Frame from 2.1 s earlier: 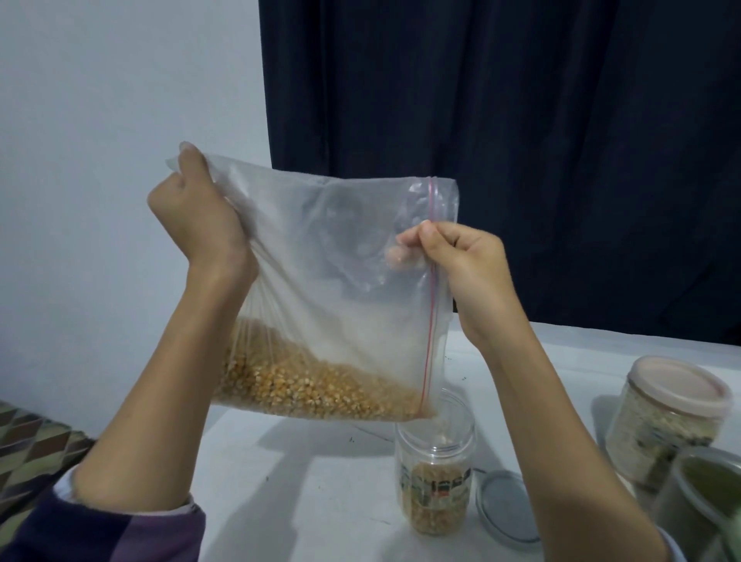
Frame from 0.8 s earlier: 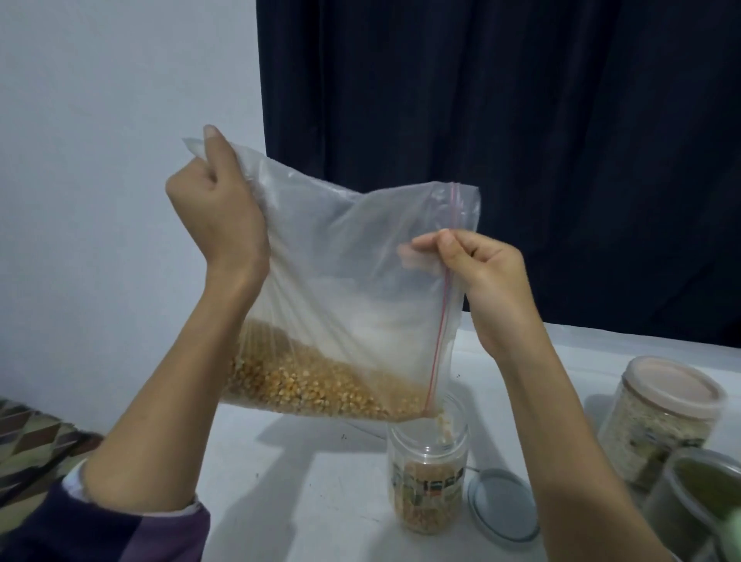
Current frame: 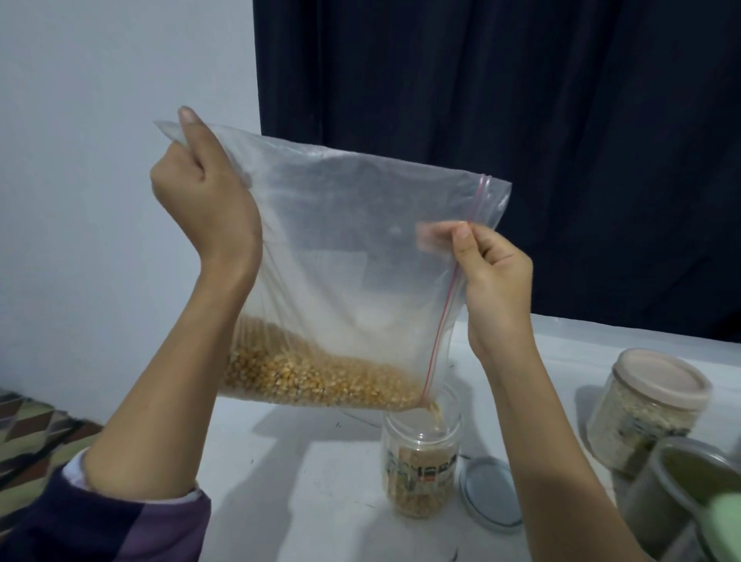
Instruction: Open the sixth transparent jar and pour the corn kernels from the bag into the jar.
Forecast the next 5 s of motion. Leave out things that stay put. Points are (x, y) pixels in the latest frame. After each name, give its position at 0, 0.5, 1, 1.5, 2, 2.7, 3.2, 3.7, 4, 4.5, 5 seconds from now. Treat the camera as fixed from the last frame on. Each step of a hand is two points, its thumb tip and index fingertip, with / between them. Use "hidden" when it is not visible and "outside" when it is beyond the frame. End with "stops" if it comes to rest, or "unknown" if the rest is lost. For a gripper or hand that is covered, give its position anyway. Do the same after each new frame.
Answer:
clear zip bag of corn kernels: (345, 280) (337, 277) (333, 269) (321, 263) (326, 258) (334, 250) (338, 256) (343, 265) stops
left hand: (184, 115)/(202, 180) (176, 108)/(194, 177) (165, 98)/(184, 168) (146, 74)/(167, 146) (153, 74)/(174, 144) (168, 49)/(189, 127) (174, 60)/(189, 138) (190, 70)/(206, 146) stops
right hand: (456, 227)/(431, 228) (450, 223)/(426, 229) (452, 213)/(428, 220) (436, 199)/(410, 208) (439, 200)/(414, 207) (454, 200)/(430, 206) (457, 205)/(432, 210) (457, 211)/(434, 217) stops

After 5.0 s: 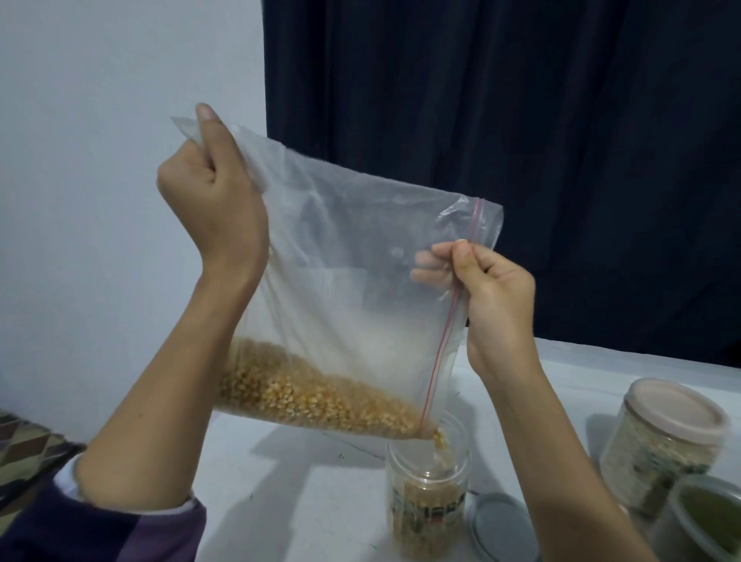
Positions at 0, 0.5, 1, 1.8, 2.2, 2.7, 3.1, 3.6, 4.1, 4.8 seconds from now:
clear zip bag of corn kernels: (346, 297) (343, 298) (333, 301) (329, 310) stops
left hand: (200, 110)/(214, 183) (190, 114)/(208, 188) (172, 128)/(187, 200) (167, 141)/(186, 211) (167, 143)/(184, 212) (167, 147)/(182, 214) (166, 152)/(186, 220) (171, 158)/(188, 222) (173, 155)/(191, 220) (176, 156)/(196, 221)
right hand: (461, 244)/(438, 251) (460, 242)/(437, 249) (454, 241)/(430, 248) (443, 246)/(419, 255) (446, 243)/(421, 253) (443, 244)/(421, 256) (447, 244)/(426, 253) stops

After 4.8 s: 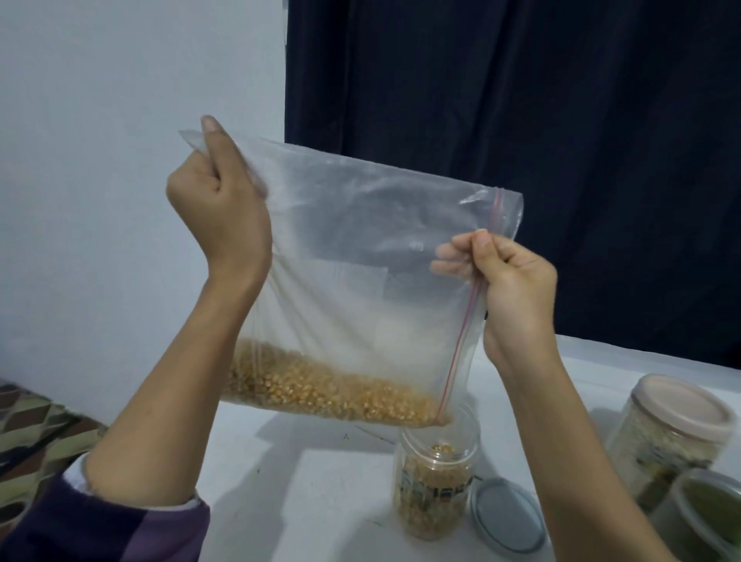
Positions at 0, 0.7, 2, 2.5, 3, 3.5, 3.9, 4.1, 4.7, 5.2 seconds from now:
clear zip bag of corn kernels: (357, 290) (359, 287) (360, 300) (365, 297) (374, 295) (376, 295) (373, 299) (370, 304) (378, 300) (380, 307)
left hand: (206, 123)/(226, 191) (217, 122)/(232, 193) (221, 122)/(251, 206) (229, 113)/(248, 196) (244, 119)/(258, 192) (246, 121)/(261, 197) (249, 124)/(259, 200) (249, 124)/(259, 200) (256, 127)/(263, 203) (259, 134)/(267, 209)
right hand: (475, 233)/(452, 242) (477, 234)/(453, 244) (474, 247)/(453, 255) (480, 247)/(457, 253) (492, 247)/(469, 254) (496, 246)/(474, 252) (488, 249)/(466, 257) (484, 249)/(461, 259) (496, 250)/(478, 255) (497, 256)/(477, 261)

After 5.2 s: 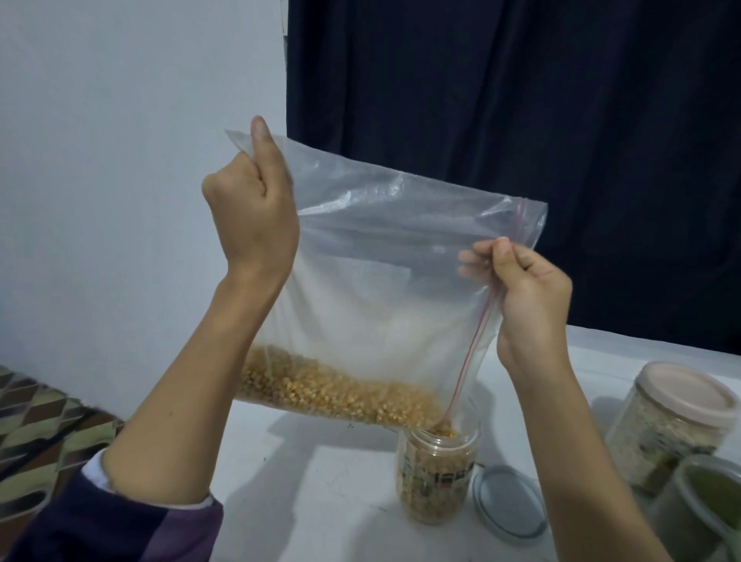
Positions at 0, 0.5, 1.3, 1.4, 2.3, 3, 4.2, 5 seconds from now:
clear zip bag of corn kernels: (377, 294) (378, 293) (369, 289) (372, 286) (383, 274) (371, 258) (378, 266) (390, 269)
left hand: (254, 124)/(263, 198) (255, 121)/(261, 196) (239, 114)/(253, 187) (236, 109)/(253, 183) (259, 82)/(273, 162) (231, 55)/(257, 143) (262, 49)/(265, 138) (279, 71)/(292, 156)
right hand: (495, 243)/(474, 248) (496, 240)/(478, 243) (490, 232)/(470, 240) (494, 231)/(472, 238) (508, 228)/(483, 235) (498, 208)/(475, 215) (506, 229)/(481, 236) (519, 232)/(495, 241)

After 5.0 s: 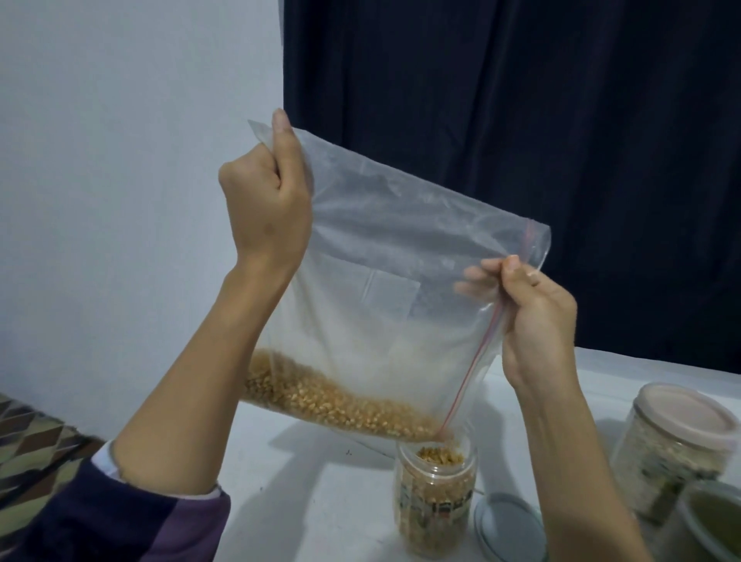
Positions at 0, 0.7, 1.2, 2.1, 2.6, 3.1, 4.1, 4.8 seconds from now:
clear zip bag of corn kernels: (381, 298) (361, 295) (355, 293) (354, 301) (365, 299) (369, 308) (354, 315) (367, 302)
left hand: (274, 118)/(285, 195) (237, 100)/(247, 181) (228, 106)/(240, 188) (233, 96)/(243, 184) (247, 104)/(257, 192) (259, 118)/(268, 200) (259, 253)/(255, 174) (244, 229)/(255, 252)
right hand: (506, 259)/(483, 269) (487, 252)/(463, 261) (480, 244)/(458, 254) (482, 249)/(460, 262) (491, 251)/(468, 264) (492, 259)/(469, 272) (476, 267)/(454, 276) (488, 264)/(462, 267)

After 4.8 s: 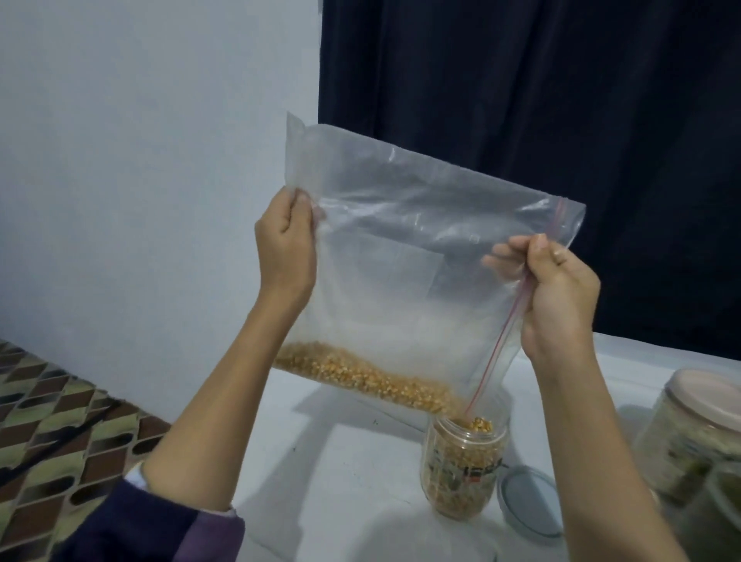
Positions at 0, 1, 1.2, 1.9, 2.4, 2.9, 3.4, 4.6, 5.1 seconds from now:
clear zip bag of corn kernels: (415, 272) (417, 255) (418, 254) (419, 263) (429, 257) (426, 255) (428, 260) (437, 257) (441, 260)
left hand: (298, 197)/(311, 219) (295, 159)/(305, 202) (295, 155)/(305, 201) (312, 152)/(318, 199) (323, 152)/(327, 199) (326, 152)/(331, 198) (335, 152)/(338, 198) (343, 150)/(349, 196) (350, 148)/(354, 196)
right hand: (535, 239)/(509, 242) (541, 221)/(515, 226) (540, 222)/(512, 230) (537, 232)/(515, 236) (545, 233)/(522, 236) (538, 234)/(514, 240) (538, 238)/(514, 243) (551, 243)/(525, 250) (553, 242)/(528, 250)

